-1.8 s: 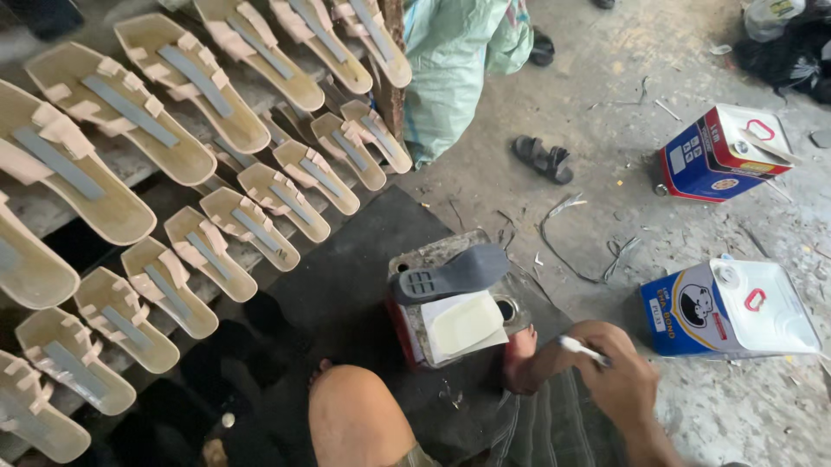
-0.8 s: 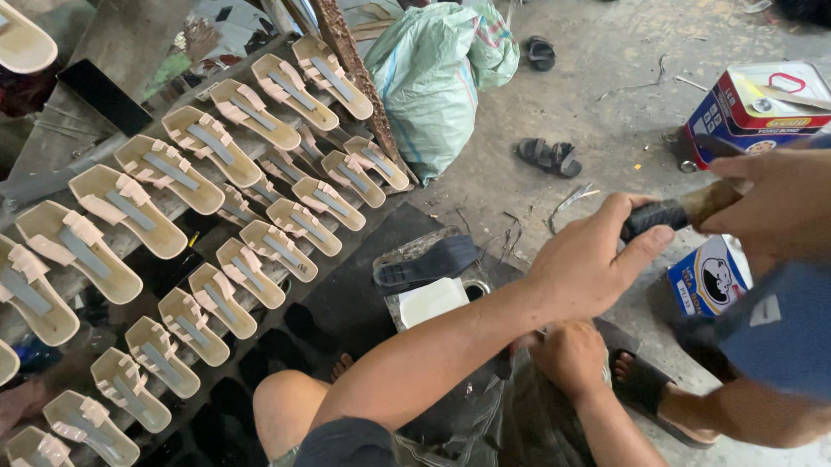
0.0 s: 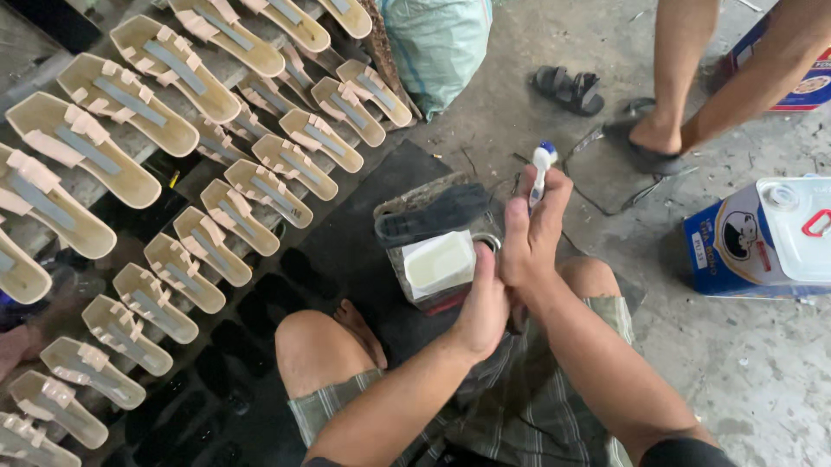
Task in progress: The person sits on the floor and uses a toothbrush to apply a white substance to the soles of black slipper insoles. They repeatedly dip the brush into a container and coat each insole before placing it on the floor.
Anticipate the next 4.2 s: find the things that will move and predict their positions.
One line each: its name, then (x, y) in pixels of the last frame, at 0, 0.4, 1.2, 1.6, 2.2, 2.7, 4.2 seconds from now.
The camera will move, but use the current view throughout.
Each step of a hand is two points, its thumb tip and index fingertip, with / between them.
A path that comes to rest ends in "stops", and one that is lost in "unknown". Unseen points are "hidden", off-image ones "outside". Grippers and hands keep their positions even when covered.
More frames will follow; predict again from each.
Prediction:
white and blue toothbrush: (539, 178) (519, 147) (500, 154) (567, 141) (535, 200) (500, 264) (445, 411)
black slipper sole: (432, 214) (447, 204) (446, 201) (468, 209) (460, 321) (434, 429) (440, 424)
left hand: (478, 250)/(537, 241) (414, 220)/(410, 196) (413, 232)/(406, 212) (437, 257)/(426, 231) (423, 356)/(474, 352) (405, 392)/(467, 389) (365, 401)/(458, 374)
right hand: (520, 205)/(538, 181) (515, 168)/(519, 161) (486, 174)/(502, 185) (519, 164)/(538, 170) (480, 236)/(503, 242) (513, 284)/(518, 266) (475, 400)/(466, 393)

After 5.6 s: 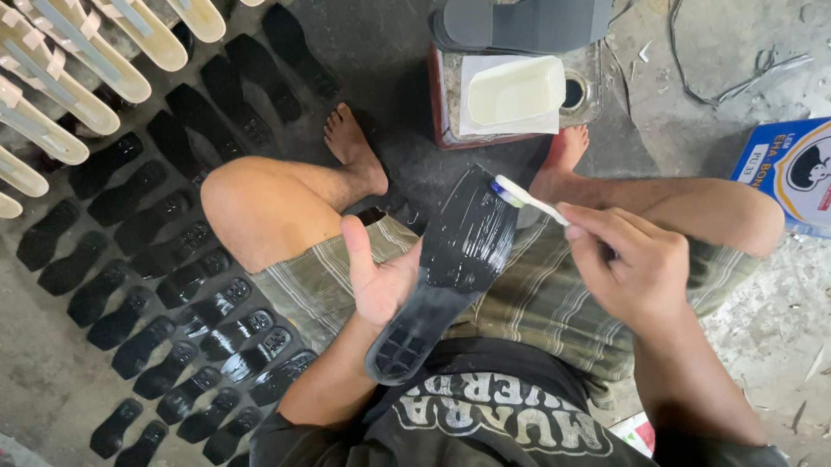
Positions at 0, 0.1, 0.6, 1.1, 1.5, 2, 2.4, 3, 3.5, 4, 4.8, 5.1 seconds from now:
white and blue toothbrush: (536, 204) (547, 189) (538, 176) (563, 86) (514, 210) (520, 195) (496, 247) (488, 285) (502, 279) (541, 66) (498, 243) (496, 254)
black slipper sole: (445, 272) (446, 273) (425, 239) (423, 228) (451, 207) (483, 232) (469, 203) (455, 215) (435, 211) (475, 239) (469, 145) (475, 150)
left hand: (340, 221)/(468, 218) (339, 222)/(467, 218) (345, 203)/(431, 180) (341, 203)/(422, 181) (350, 187)/(458, 159) (380, 205)/(498, 185) (364, 212)/(467, 166) (348, 202)/(463, 177) (338, 190)/(438, 167) (392, 211)/(484, 205) (366, 190)/(457, 140) (370, 198)/(464, 145)
right hand: (579, 220)/(575, 202) (582, 212)/(578, 196) (563, 188)/(565, 181) (583, 105)/(576, 98) (543, 216)/(538, 196) (546, 213)/(543, 202) (520, 250)/(522, 245) (528, 273)/(526, 273) (540, 274)/(535, 265) (562, 78)/(551, 72) (521, 242)/(519, 229) (522, 242)/(523, 238)

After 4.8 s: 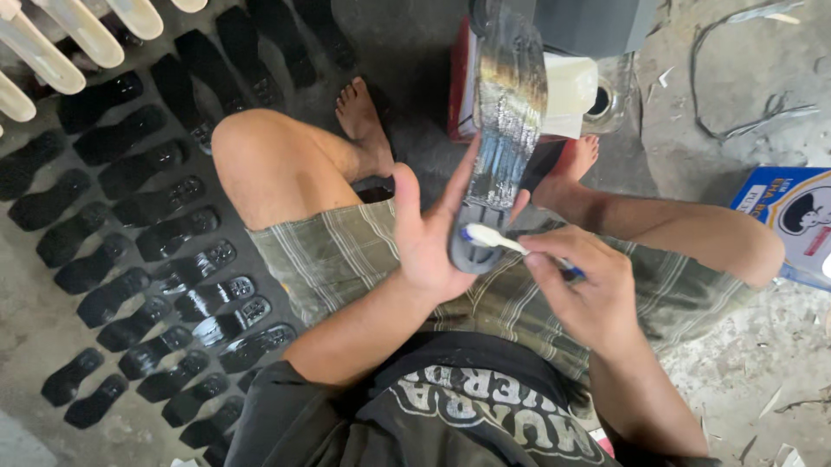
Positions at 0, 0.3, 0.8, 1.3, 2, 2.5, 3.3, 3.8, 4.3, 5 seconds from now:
white and blue toothbrush: (514, 245) (511, 256) (529, 272) (529, 265) (795, 122) (772, 105) (762, 107) (755, 108) outside outside
black slipper sole: (500, 143) (506, 148) (515, 166) (501, 156) (391, 52) (370, 25) outside outside stops
black slipper sole: (591, 21) (591, 21) (591, 21) (591, 21) (591, 21) (591, 21) (591, 21) (591, 21) (591, 21) (556, 19)
stack of black slipper soles: (591, 25) (591, 25) (591, 25) (591, 25) (591, 25) (591, 25) (591, 25) (591, 25) (591, 25) (556, 22)
worn red square tin can: (552, 78) (552, 78) (552, 78) (552, 78) (552, 78) (552, 78) (552, 78) (552, 78) (552, 78) (547, 61)
left hand: (390, 171)/(490, 135) (395, 180)/(498, 141) (396, 168)/(507, 155) (368, 171)/(492, 141) (368, 50)/(382, 42) (386, 30)/(371, 35) outside outside (476, 23)/outside (498, 44)/(482, 45)
right hand: (538, 248)/(538, 235) (539, 248)/(542, 245) (554, 265)/(550, 261) (554, 254)/(565, 253) (750, 119)/(770, 129) (740, 113)/(752, 119) (771, 136)/(774, 144) (722, 101)/(728, 113) (696, 12)/(715, 36) outside/(633, 47)

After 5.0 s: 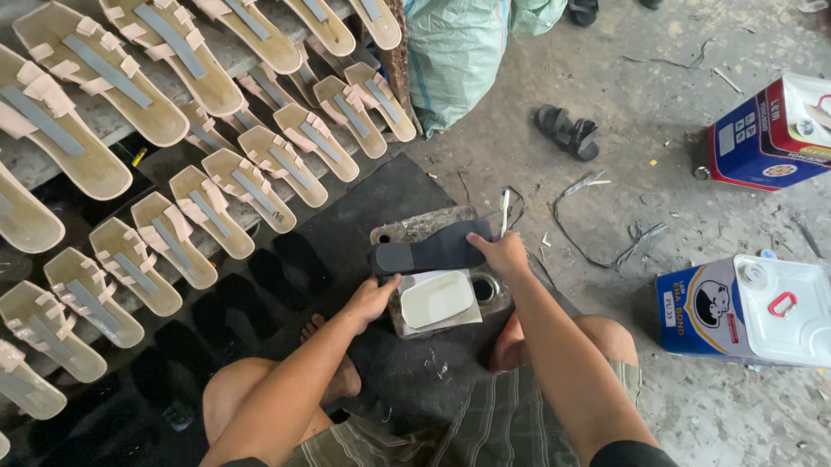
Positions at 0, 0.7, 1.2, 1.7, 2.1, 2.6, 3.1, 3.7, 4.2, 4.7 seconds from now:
white and blue toothbrush: (504, 214) (554, 236) (569, 210) (532, 205) (572, 198) (568, 194) (569, 197) (524, 199) (521, 208) (497, 357)
black slipper sole: (432, 249) (480, 256) (483, 258) (480, 256) (482, 244) (491, 260) (470, 275) (469, 297) (426, 431) (400, 441)
stack of black slipper soles: (432, 252) (480, 258) (483, 260) (479, 258) (481, 250) (490, 263) (470, 268) stops
worn red square tin can: (439, 275) (482, 282) (476, 292) stops
left hand: (401, 274)/(394, 273) (438, 270)/(430, 265) (415, 261)/(399, 219) (438, 272)/(448, 256) (436, 257)/(434, 241) (444, 275)/(443, 227) (463, 288)/(481, 288) (473, 299)/(491, 306) (412, 367)/(468, 383) (386, 420)/(453, 422)
right hand: (462, 231)/(491, 250) (514, 247)/(535, 269) (538, 233)/(564, 238) (510, 232)/(531, 237) (531, 216)/(556, 211) (526, 215)/(529, 216) (522, 218)/(545, 224) (486, 229)/(510, 237) (503, 231)/(522, 235) (520, 392)/(524, 377)

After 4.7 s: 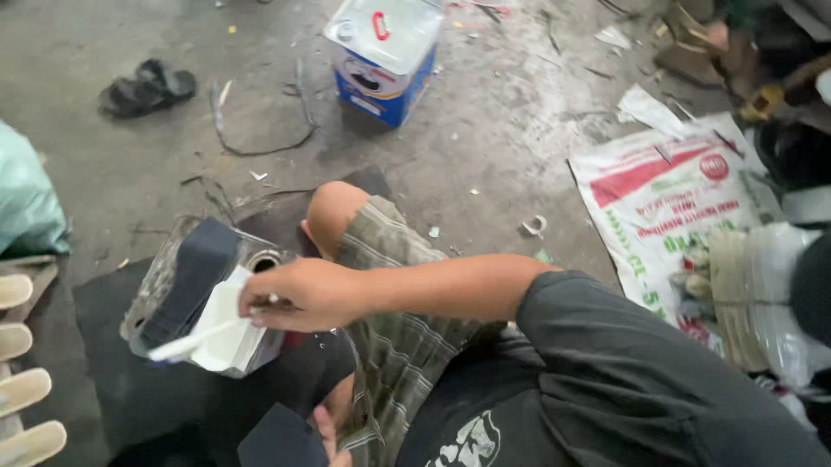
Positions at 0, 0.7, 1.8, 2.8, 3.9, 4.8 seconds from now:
white and blue toothbrush: (208, 333) (218, 303) (279, 402) (257, 374) hidden (307, 431)
black slipper sole: (283, 444) (345, 441) (314, 424) (310, 443) (346, 417) (262, 419)
left hand: (246, 461)/(285, 383) (281, 453)/(291, 395) outside/(255, 392) outside/(256, 429) outside/(312, 407) outside/(232, 421)
right hand: (262, 319)/(248, 310) (234, 286)/(223, 292) (292, 383)/(283, 385) (275, 357)/(270, 356) (242, 285)/(240, 281) (303, 398)/(296, 397)

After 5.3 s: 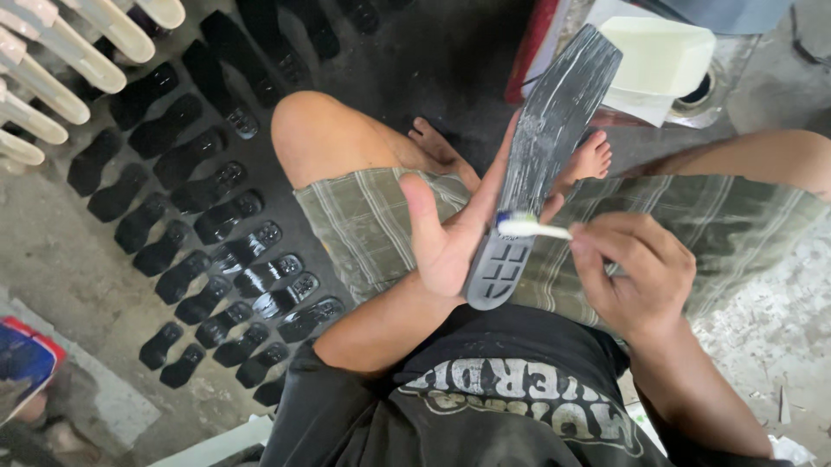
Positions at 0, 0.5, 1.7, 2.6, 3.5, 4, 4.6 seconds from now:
white and blue toothbrush: (543, 230) (566, 222) hidden (548, 240) (576, 219) (652, 371) outside
black slipper sole: (536, 169) (541, 176) (480, 175) (547, 136) (558, 154) (528, 122) (456, 7)
left hand: (397, 183)/(534, 124) (380, 168)/(533, 137) (393, 173)/(478, 155) (433, 157)/(538, 114) (425, 155)/(555, 131) (392, 142)/(511, 99) outside/(451, 1)
right hand: (577, 231)/(585, 231) (602, 228)/(610, 227) (701, 77)/(711, 77) (586, 235)/(595, 232) (612, 228)/(618, 223) (631, 360)/(642, 314) outside

